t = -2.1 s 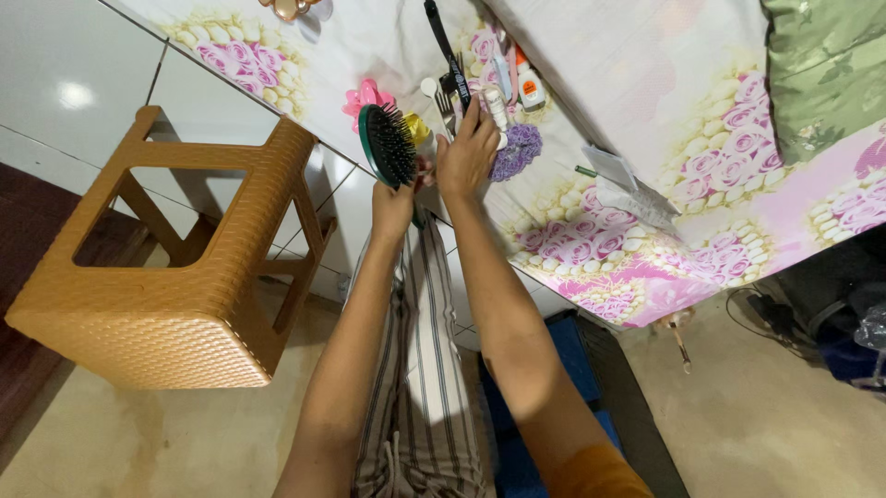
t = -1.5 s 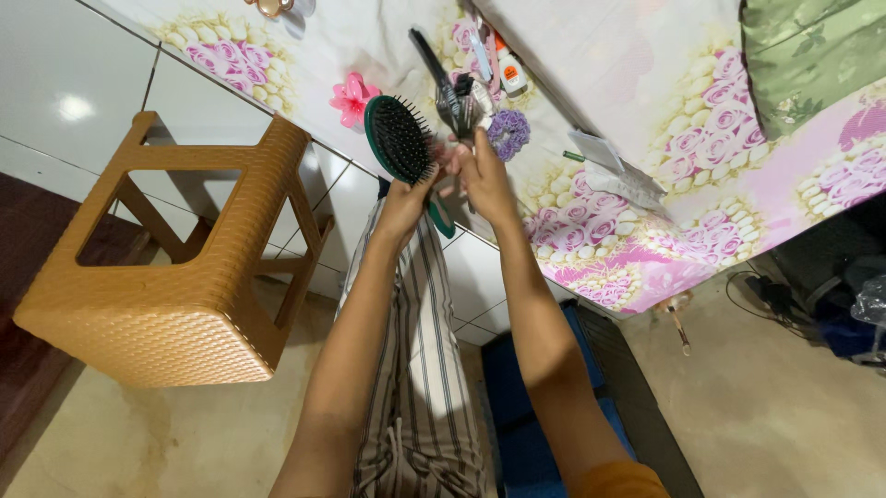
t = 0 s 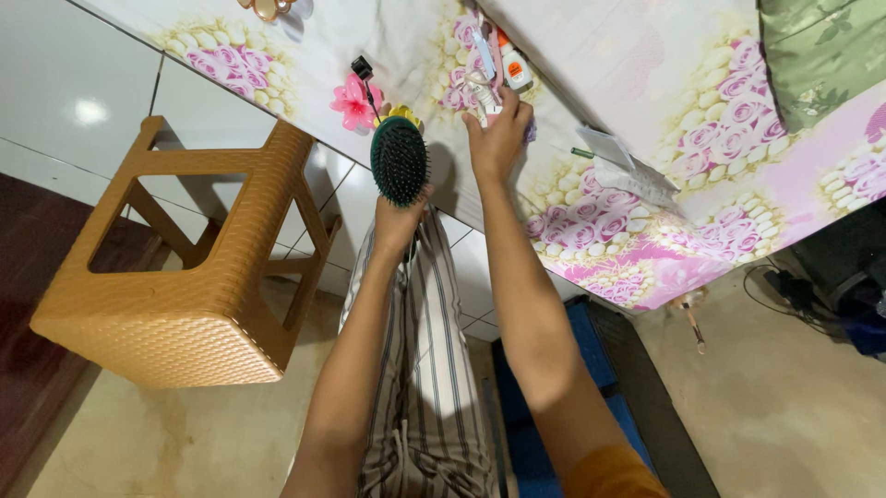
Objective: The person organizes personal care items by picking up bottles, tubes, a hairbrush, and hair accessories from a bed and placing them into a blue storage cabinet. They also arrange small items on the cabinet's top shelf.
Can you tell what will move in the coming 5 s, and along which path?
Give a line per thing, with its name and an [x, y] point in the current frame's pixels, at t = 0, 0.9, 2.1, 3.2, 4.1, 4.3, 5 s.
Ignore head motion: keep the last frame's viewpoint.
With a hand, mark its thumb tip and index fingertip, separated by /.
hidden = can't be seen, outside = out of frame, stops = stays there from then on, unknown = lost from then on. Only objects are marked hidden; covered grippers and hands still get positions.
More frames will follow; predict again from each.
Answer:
green hairbrush: [399, 169] [408, 182] outside outside outside outside outside
small white bottle: [485, 97] [464, 121] outside outside outside outside outside
long black comb: [374, 105] [379, 121] outside hidden outside outside outside
left hand: [429, 189]/[428, 190] [441, 204]/[439, 207] outside outside outside outside outside
right hand: [467, 118]/[501, 91] [476, 130]/[481, 114] outside outside outside outside outside

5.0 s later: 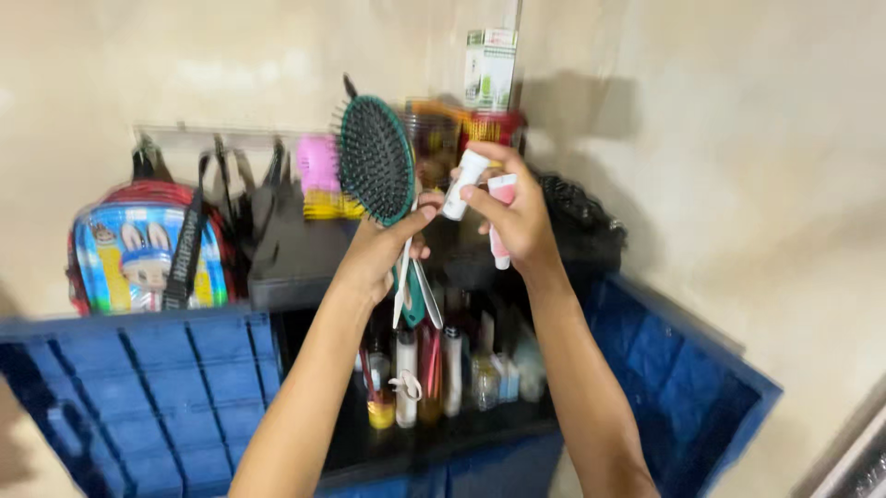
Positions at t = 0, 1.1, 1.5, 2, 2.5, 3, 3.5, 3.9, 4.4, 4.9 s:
green hairbrush: [381, 177] [415, 119] [411, 123] [417, 124] [418, 125] [422, 124] [410, 126] [402, 125] stops
pink and white tube: [501, 219] [465, 175] [473, 185] [463, 186] [474, 179] [463, 182] [470, 188] [468, 180] [429, 208] [436, 209]
long black comb: [350, 89] hidden hidden hidden [403, 70] [407, 67] [392, 69] [383, 69] stops
small white plastic spoon: [401, 288] [427, 187] [418, 192] [420, 191] [420, 192] [421, 193] [414, 192] stops
metal fork: [429, 299] [438, 212] [428, 214] [428, 218] [428, 218] [431, 219] [424, 219] stops
left hand: [431, 214]/[438, 206] [443, 144]/[437, 145] [436, 149]/[434, 152] [438, 152]/[436, 152] [440, 152]/[437, 154] [440, 152]/[439, 152] [430, 152]/[429, 154] stops
right hand: [467, 194]/[474, 149] [469, 192]/[475, 159] [471, 208]/[473, 198] [457, 205]/[458, 200] [477, 204]/[477, 169] [465, 205]/[473, 169] [473, 209]/[474, 200] [462, 198]/[473, 185] [433, 211]/[423, 202] [442, 210]/[439, 201]

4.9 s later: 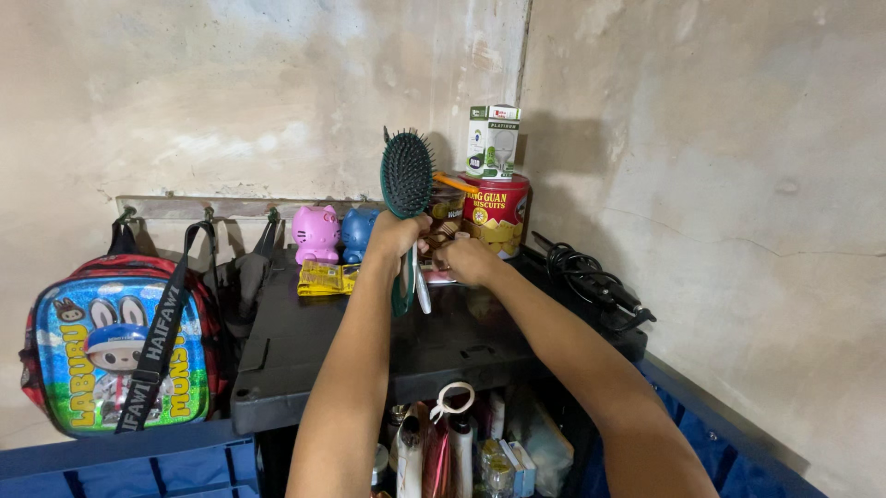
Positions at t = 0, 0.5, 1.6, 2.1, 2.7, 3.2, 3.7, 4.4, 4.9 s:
green hairbrush: [406, 191] [394, 190] [387, 188] [393, 186] [378, 177] [378, 177] [380, 178] [386, 179] [389, 179]
long black comb: [386, 134] [370, 129] [460, 251] [449, 265] [452, 273] [444, 272] [458, 269] [446, 272] [449, 277]
small white plastic spoon: [414, 268] [412, 275] [457, 231] [465, 255] [449, 255] [442, 267] stops
metal fork: [424, 292] [419, 288] [407, 288] [411, 287] [395, 282] [390, 286] [389, 286] hidden hidden
left hand: [429, 218]/[427, 222] [416, 217]/[417, 216] [405, 224]/[411, 227] [406, 222]/[414, 219] [391, 211]/[382, 208] [384, 212]/[380, 207] [387, 214]/[382, 210] [392, 212]/[384, 207] [396, 214]/[385, 209]
right hand: [446, 277]/[443, 266] [424, 250]/[419, 250] [480, 261]/[484, 253] [494, 266]/[491, 259] [477, 262]/[467, 253] [458, 280]/[456, 264] [470, 265]/[466, 255] [468, 265]/[457, 267] [475, 265]/[462, 265]

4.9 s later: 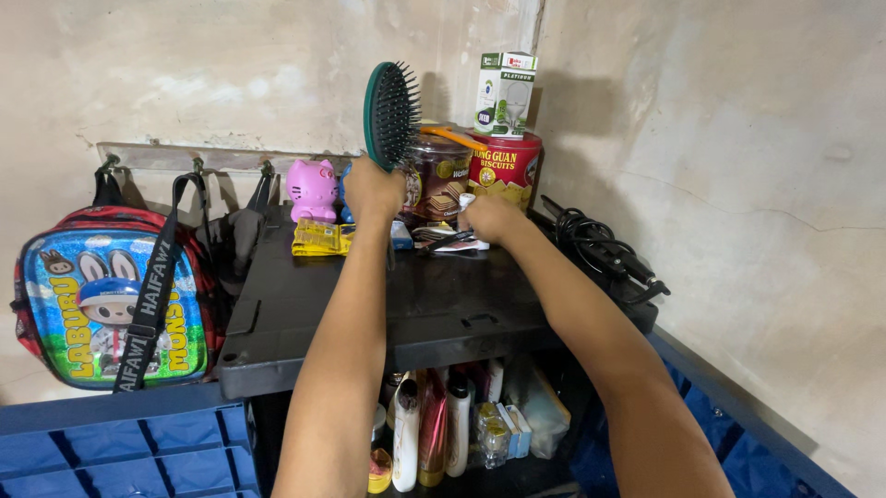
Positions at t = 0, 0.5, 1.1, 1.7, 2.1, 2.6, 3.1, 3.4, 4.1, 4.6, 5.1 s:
long black comb: [451, 241] [454, 242] [460, 255] [460, 255] [460, 255] [473, 257] [453, 241] [445, 233] [471, 239] stops
metal fork: hidden hidden hidden hidden hidden hidden hidden hidden [424, 236] [465, 186] [445, 229]
left hand: [395, 172]/[385, 166] [393, 174]/[383, 166] [395, 172]/[386, 167] [395, 172]/[390, 163] [395, 171]/[387, 165] [395, 171]/[385, 167] [398, 173]/[388, 167] [399, 171]/[389, 163] [420, 166]/[424, 164] [407, 159]/[405, 164] [403, 167]/[391, 158]
right hand: [478, 230]/[464, 229] [486, 232]/[476, 234] [502, 231]/[482, 227] [458, 229]/[449, 226] [463, 223]/[450, 223] [477, 252]/[467, 237] [467, 246]/[462, 235] [466, 237]/[464, 224] [425, 212]/[420, 201] [470, 194]/[472, 182] [478, 229]/[469, 219]

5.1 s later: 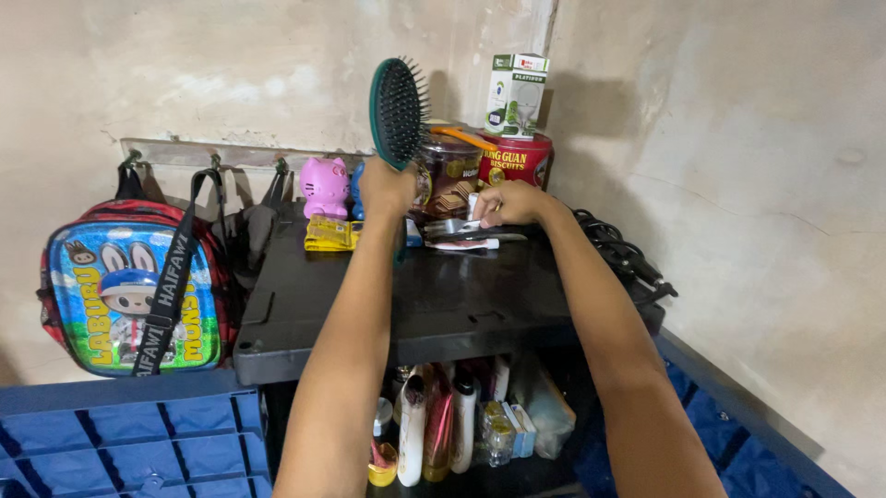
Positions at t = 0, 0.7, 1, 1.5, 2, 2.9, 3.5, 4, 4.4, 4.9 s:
green hairbrush: [397, 130] [417, 135] [408, 132] [467, 149] [480, 248] [494, 248] stops
left hand: [414, 165]/[402, 156] [425, 171]/[417, 164] [437, 155]/[435, 156] [501, 166]/[495, 194] [466, 222]/[443, 208] [453, 217]/[443, 184] outside outside outside outside
right hand: [487, 227]/[478, 217] [481, 225]/[474, 219] [460, 193]/[456, 187] [513, 201]/[521, 177] [524, 262]/[511, 240] [536, 229]/[519, 205] outside outside outside outside

